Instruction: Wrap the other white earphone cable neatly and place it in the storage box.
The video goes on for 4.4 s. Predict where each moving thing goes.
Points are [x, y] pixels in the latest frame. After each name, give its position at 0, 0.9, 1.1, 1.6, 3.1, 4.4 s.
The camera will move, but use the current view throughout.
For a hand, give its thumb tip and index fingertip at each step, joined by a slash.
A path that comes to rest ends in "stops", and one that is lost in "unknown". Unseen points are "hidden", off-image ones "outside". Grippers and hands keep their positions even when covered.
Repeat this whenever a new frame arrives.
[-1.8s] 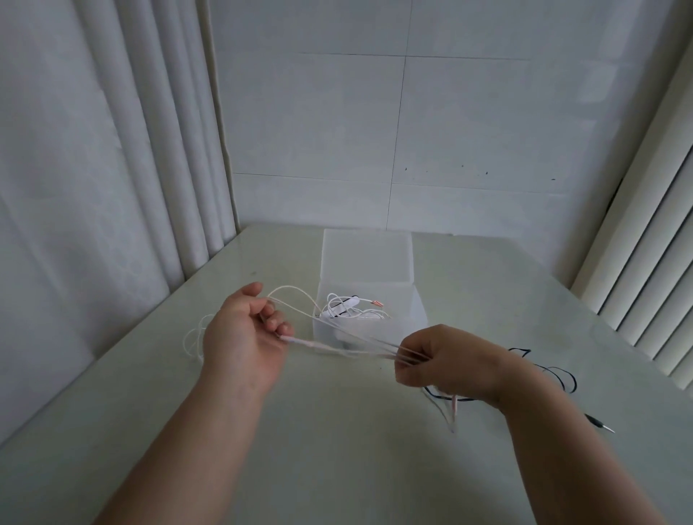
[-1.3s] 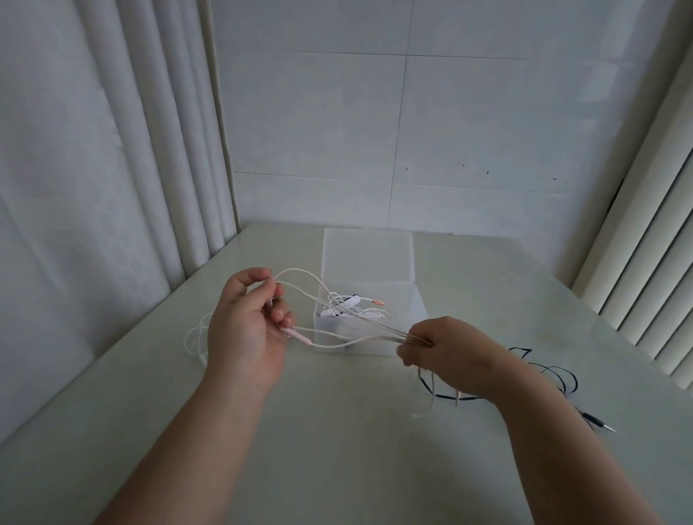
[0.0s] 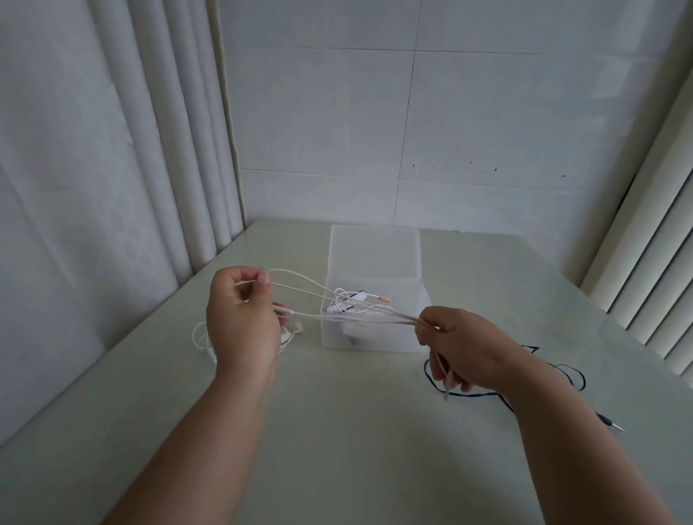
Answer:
pinkish-white earphone cable: [352, 310] [358, 324] [365, 371] [385, 327] [337, 329] [356, 303]
left hand: [260, 274]/[261, 275] [255, 294]/[251, 278] [312, 298]/[308, 262] [390, 339]/[389, 346] [293, 263]/[306, 312] [335, 297]/[333, 302]
right hand: [421, 327]/[427, 346] [415, 330]/[406, 349] [406, 334]/[400, 354] [408, 310]/[399, 326] [354, 354]/[373, 373] [379, 300]/[385, 315]

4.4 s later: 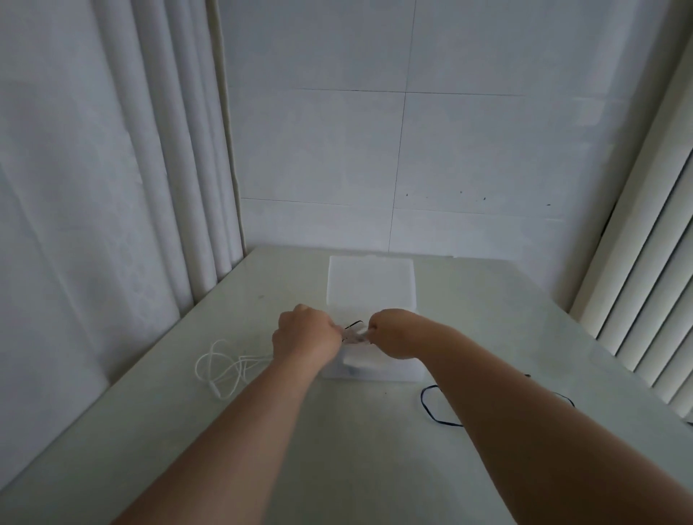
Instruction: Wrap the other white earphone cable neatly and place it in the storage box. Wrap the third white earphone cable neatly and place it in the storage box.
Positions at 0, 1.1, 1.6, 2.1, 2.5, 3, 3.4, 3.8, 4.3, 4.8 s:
white earphone cable: [230, 369] [230, 369] [230, 369] [273, 371] [273, 373] [277, 373] [303, 376] [310, 381] [311, 346] [318, 337]
left hand: [335, 328]/[332, 332] [346, 308]/[324, 292] [255, 357]/[258, 341] [242, 366]/[252, 342] [247, 366]/[260, 339] [253, 364]/[265, 326] [304, 369]/[316, 332] [312, 352]/[318, 321] [274, 308]/[271, 342] [269, 307]/[293, 311]
right hand: [376, 330]/[383, 345] [389, 309]/[371, 316] [371, 356]/[353, 359] [366, 381]/[346, 384] [364, 384]/[344, 389] [368, 380]/[349, 385] [338, 386]/[341, 336] [402, 353]/[407, 361] [459, 305]/[455, 305] [444, 308]/[453, 342]

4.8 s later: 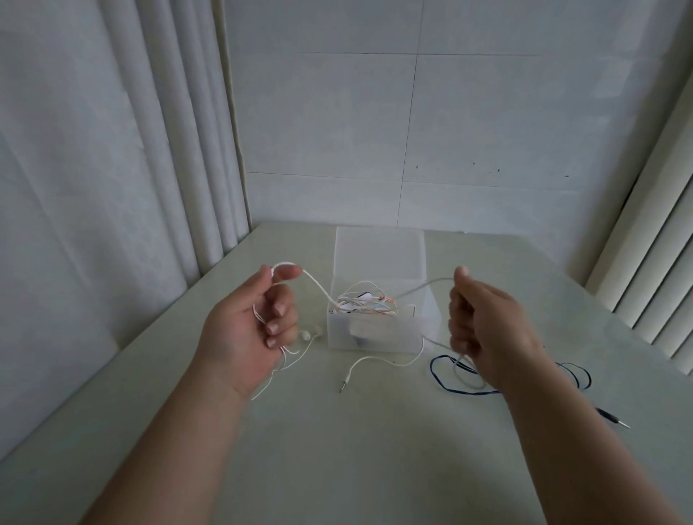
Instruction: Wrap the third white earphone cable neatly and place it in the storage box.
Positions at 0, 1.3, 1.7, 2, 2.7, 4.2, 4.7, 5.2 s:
white earphone cable: [325, 294] [306, 279] [326, 285] [346, 311] [333, 302] [335, 277] [357, 346] [396, 316]
left hand: [274, 269]/[299, 273] [248, 262]/[255, 270] [295, 277]/[307, 267] [334, 293]/[340, 299] [272, 274]/[282, 278] [247, 259]/[263, 279] [292, 300]/[299, 298] [392, 335]/[380, 328]
right hand: [457, 274]/[466, 307] [420, 324]/[439, 334] [408, 295]/[417, 321] [398, 322]/[402, 327] [392, 332]/[391, 345] [408, 309]/[406, 322] [419, 311]/[407, 333] [407, 324]/[400, 345]

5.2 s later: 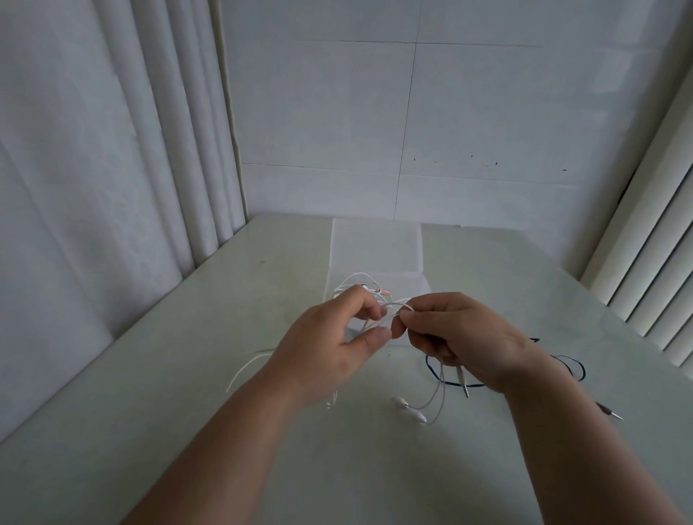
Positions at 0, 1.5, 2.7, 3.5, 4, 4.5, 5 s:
white earphone cable: [392, 307] [364, 300] [382, 298] [389, 320] [358, 301] [359, 305] [351, 299]
left hand: [388, 327]/[376, 319] [339, 300]/[324, 315] [362, 316]/[356, 326] [364, 350]/[366, 354] [353, 287]/[355, 295] [347, 284]/[354, 281] [293, 267]/[304, 272]
right hand: [403, 316]/[395, 337] [433, 277]/[428, 305] [430, 273]/[423, 298] [476, 249]/[457, 271] [419, 300]/[408, 316] [389, 329]/[359, 318] [380, 320]/[382, 343]

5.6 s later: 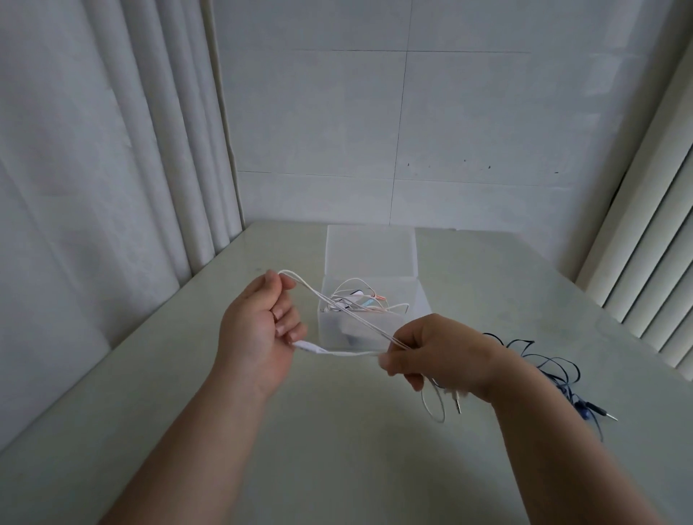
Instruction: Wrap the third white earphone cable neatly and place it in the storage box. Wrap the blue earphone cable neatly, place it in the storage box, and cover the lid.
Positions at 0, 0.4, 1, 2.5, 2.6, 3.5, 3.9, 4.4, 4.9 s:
white earphone cable: [346, 328] [347, 321] [332, 285] [368, 322] [368, 320] [361, 297] [358, 285] [358, 293] [350, 297]
left hand: [277, 272]/[292, 285] [295, 282]/[297, 294] [236, 251]/[276, 231] [362, 323]/[367, 331] [365, 335]/[366, 306] [324, 301]/[331, 298] [337, 287]/[341, 284] [333, 290]/[345, 288] [340, 274]/[353, 268]
right hand: [379, 359]/[394, 374] [393, 328]/[417, 358] [404, 326]/[395, 342] [381, 308]/[383, 321] [395, 309]/[397, 311] [392, 300]/[400, 308] [379, 278]/[386, 279] [377, 283]/[382, 283] [399, 283]/[395, 287]

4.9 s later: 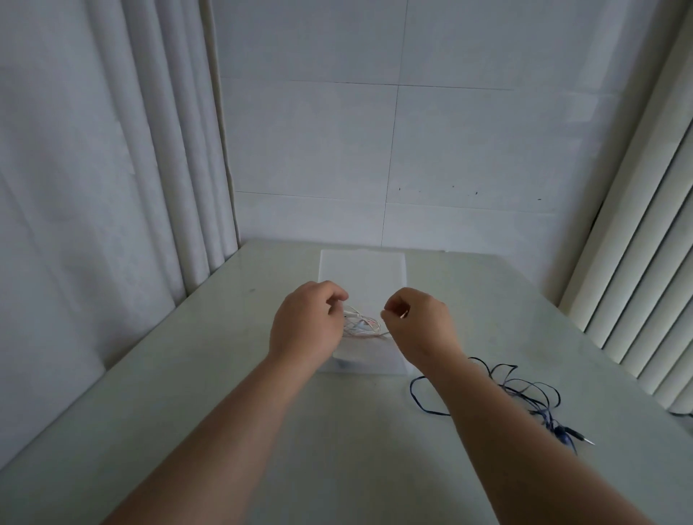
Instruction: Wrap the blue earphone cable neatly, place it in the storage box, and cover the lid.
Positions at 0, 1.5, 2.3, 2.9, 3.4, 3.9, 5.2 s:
blue earphone cable: [525, 401] [391, 407] [367, 422] [368, 423] [367, 424] [372, 426] [379, 412]
left hand: [333, 300]/[345, 294] [363, 384]/[333, 374] [269, 316]/[281, 325] [341, 430]/[325, 411] [309, 394]/[331, 395] [302, 396]/[322, 397] [319, 408]/[315, 406]
right hand: [389, 309]/[385, 313] [373, 363]/[375, 358] [416, 369]/[408, 368] [375, 424]/[380, 411] [376, 397]/[379, 390] [395, 422]/[398, 419] [425, 376]/[444, 368]

